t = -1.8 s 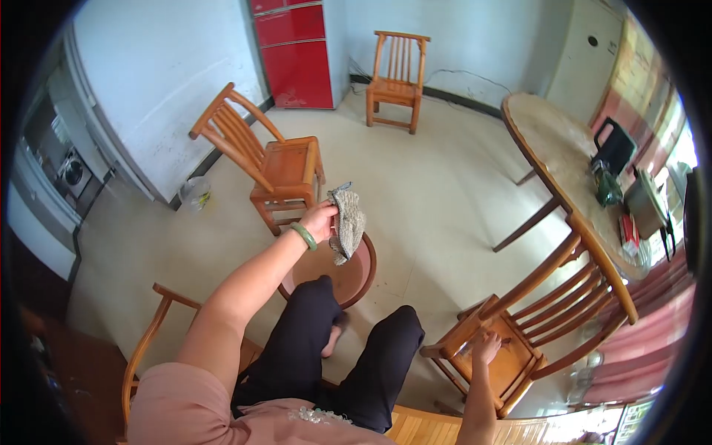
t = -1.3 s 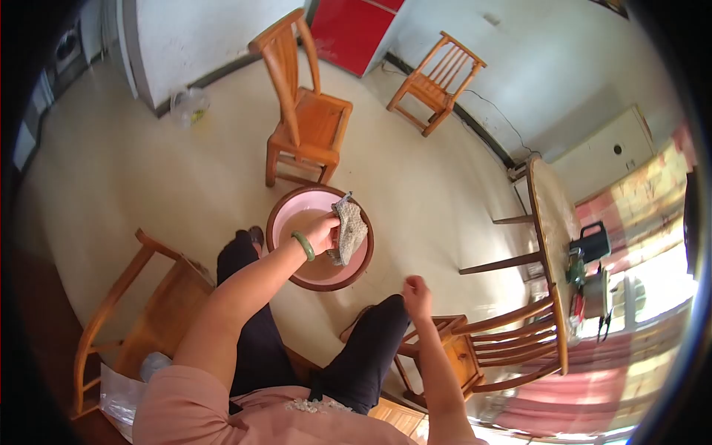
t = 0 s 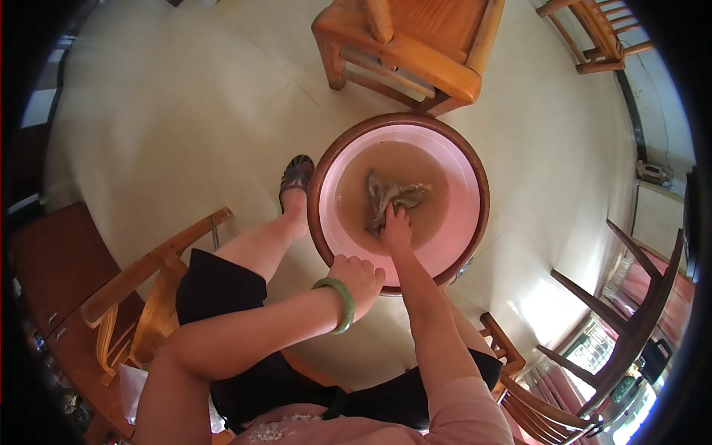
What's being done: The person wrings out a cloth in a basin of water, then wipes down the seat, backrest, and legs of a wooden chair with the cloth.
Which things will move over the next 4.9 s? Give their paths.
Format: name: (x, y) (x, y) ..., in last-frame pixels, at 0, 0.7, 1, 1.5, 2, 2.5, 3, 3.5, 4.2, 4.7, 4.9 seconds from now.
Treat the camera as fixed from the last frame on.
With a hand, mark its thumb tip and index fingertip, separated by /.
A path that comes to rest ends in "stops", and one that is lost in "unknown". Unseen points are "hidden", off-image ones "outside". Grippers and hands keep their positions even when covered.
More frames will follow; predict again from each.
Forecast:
grey knitted cloth: (392, 200) (430, 252) (431, 235) (418, 243) (429, 235) (429, 257) (426, 244) (424, 270) (445, 249) (431, 270) (442, 256)
left hand: (360, 292)/(371, 275) (433, 204)/(425, 207) (436, 232)/(432, 226) (422, 208)/(424, 212) (415, 198)/(418, 213) (433, 206)/(440, 225) (416, 198)/(422, 215) (437, 240)/(439, 252) (434, 195)/(447, 218) (449, 239)/(454, 248) (445, 228)/(450, 238)
right hand: (386, 226)/(397, 205) (424, 270)/(424, 267) (434, 233)/(428, 243) (418, 257)/(426, 253) (445, 225)/(448, 223) (441, 238)/(444, 243) (453, 226)/(442, 234) (425, 272)/(434, 267) (466, 253)/(457, 244) (449, 241)/(452, 240) (464, 228)/(462, 234)

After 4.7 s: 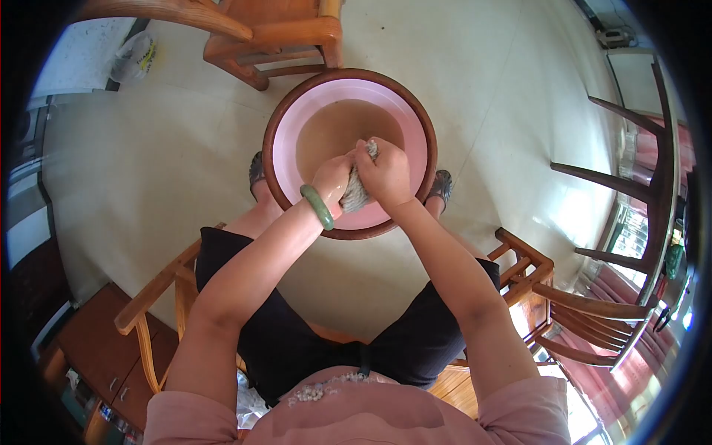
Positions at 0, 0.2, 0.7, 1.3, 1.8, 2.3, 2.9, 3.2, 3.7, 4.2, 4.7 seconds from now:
grey knitted cloth: (357, 181) (364, 166) (378, 148) (374, 147) (372, 147) (373, 148) (373, 149) (372, 149) (373, 149) (368, 148) (353, 140)
left hand: (357, 147)/(371, 155) (345, 140)/(360, 147) (338, 152)/(339, 133) (334, 146)/(334, 143) (320, 148)/(322, 140) (320, 149)/(321, 142) (316, 144)/(318, 141) (317, 145)/(318, 140) (314, 144)/(315, 138) (323, 149)/(323, 142) (307, 152)/(310, 147)
right hand: (357, 149)/(365, 149) (372, 134)/(379, 142) (385, 119)/(391, 129) (381, 117)/(388, 128) (379, 117)/(387, 129) (379, 117)/(388, 130) (379, 119)/(387, 129) (378, 120)/(386, 130) (378, 120)/(385, 129) (369, 127)/(377, 131) (355, 166)/(364, 153)

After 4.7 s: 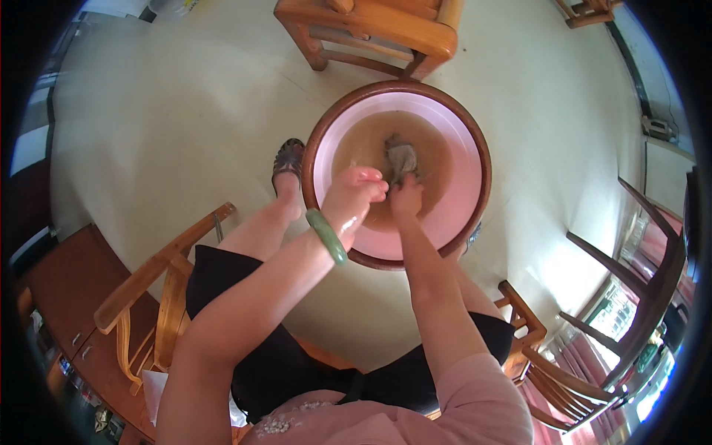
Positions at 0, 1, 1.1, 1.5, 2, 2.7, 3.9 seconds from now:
grey knitted cloth: (400, 160) (414, 207) (418, 198) (421, 223) (405, 227) (430, 294) (404, 221)
left hand: (381, 185)/(379, 174) (421, 183)/(423, 190) (424, 184)/(421, 188) (426, 189)/(437, 193) (418, 161)/(402, 146) (437, 282)/(464, 232) (413, 228)/(409, 216)
right hand: (395, 188)/(408, 177) (398, 220)/(396, 234) (416, 206)/(415, 218) (440, 184)/(429, 164) (438, 195)/(409, 194) (437, 268)/(428, 218) (420, 189)/(409, 181)

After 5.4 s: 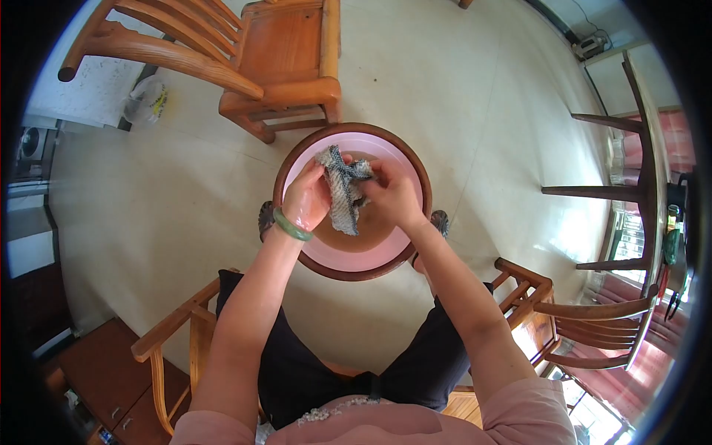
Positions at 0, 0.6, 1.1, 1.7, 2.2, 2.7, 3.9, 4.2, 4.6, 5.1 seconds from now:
grey knitted cloth: (345, 187) (360, 208) (359, 193) (355, 245) (522, 379) (530, 370) (533, 328) (541, 317) (536, 321) (523, 340)
left hand: (321, 164)/(335, 149) (301, 152)/(327, 149) (349, 203)/(348, 192) (325, 193)/(327, 179) (483, 421)/(497, 414) (371, 334)/(371, 321) (383, 332)/(381, 318) (357, 327)/(355, 315) (372, 329)/(371, 317) (373, 326)/(372, 315)
right hand: (363, 184)/(362, 165) (340, 212)/(327, 200) (369, 179)/(360, 173) (403, 263)/(411, 234) (519, 381)/(530, 367) (519, 365)/(527, 365) (525, 330)/(531, 318) (542, 305)/(545, 300) (536, 313)/(538, 309) (512, 352)/(514, 350)

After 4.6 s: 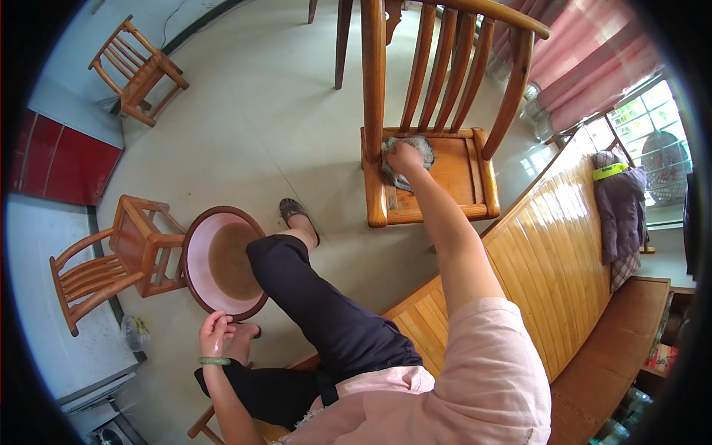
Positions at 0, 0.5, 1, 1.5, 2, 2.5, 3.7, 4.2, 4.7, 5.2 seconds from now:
grey knitted cloth: (407, 159) (420, 184) (443, 183) (437, 187) (450, 157) (405, 152) (402, 144) (393, 143) (453, 155) (399, 142)
left hand: (221, 318)/(224, 312) (230, 316)/(232, 311) (230, 322)/(231, 317) (218, 329)/(220, 324) (215, 331)/(216, 326) (210, 324)/(212, 320) (222, 322)/(224, 317) (220, 309)/(223, 305) (214, 326)/(217, 321) (210, 323)/(211, 318)
right hand: (389, 157)/(394, 152) (424, 204)/(430, 199) (431, 204)/(438, 203) (446, 212)/(455, 205) (461, 165)/(468, 153) (412, 159)/(415, 145) (397, 156)/(403, 145) (391, 156)/(389, 144) (445, 156)/(448, 147) (387, 155)/(388, 144)

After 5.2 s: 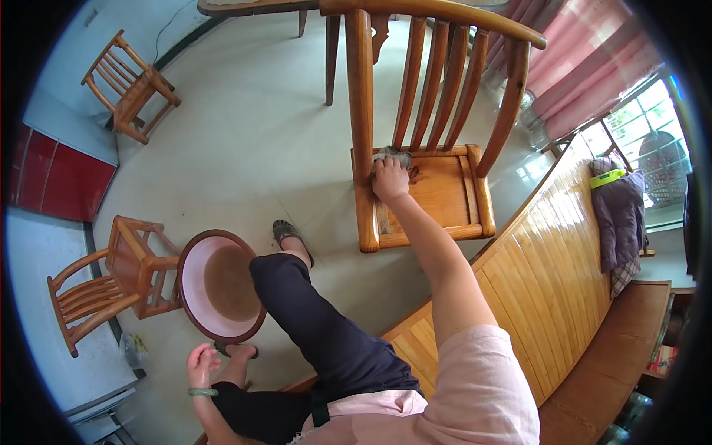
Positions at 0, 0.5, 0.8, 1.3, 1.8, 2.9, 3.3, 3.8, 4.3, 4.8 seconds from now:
grey knitted cloth: (390, 164) (393, 162) (423, 173) (398, 176) (394, 175) (383, 175) (385, 176) (385, 177) (384, 175) (468, 210)
left hand: (206, 349)/(207, 344) (209, 337)/(211, 334) (192, 348)/(194, 344) (290, 153)/(279, 125) (379, 67)/(368, 65) (379, 64)/(361, 62) stops
right hand: (378, 177)/(379, 166) (377, 173)/(377, 159) (410, 169)/(415, 165) (380, 185)/(386, 174) (383, 191)/(378, 180) (377, 160)/(387, 163) (386, 154)/(392, 161) (376, 156)/(385, 160) (382, 154)/(387, 159) (475, 195)/(465, 197)

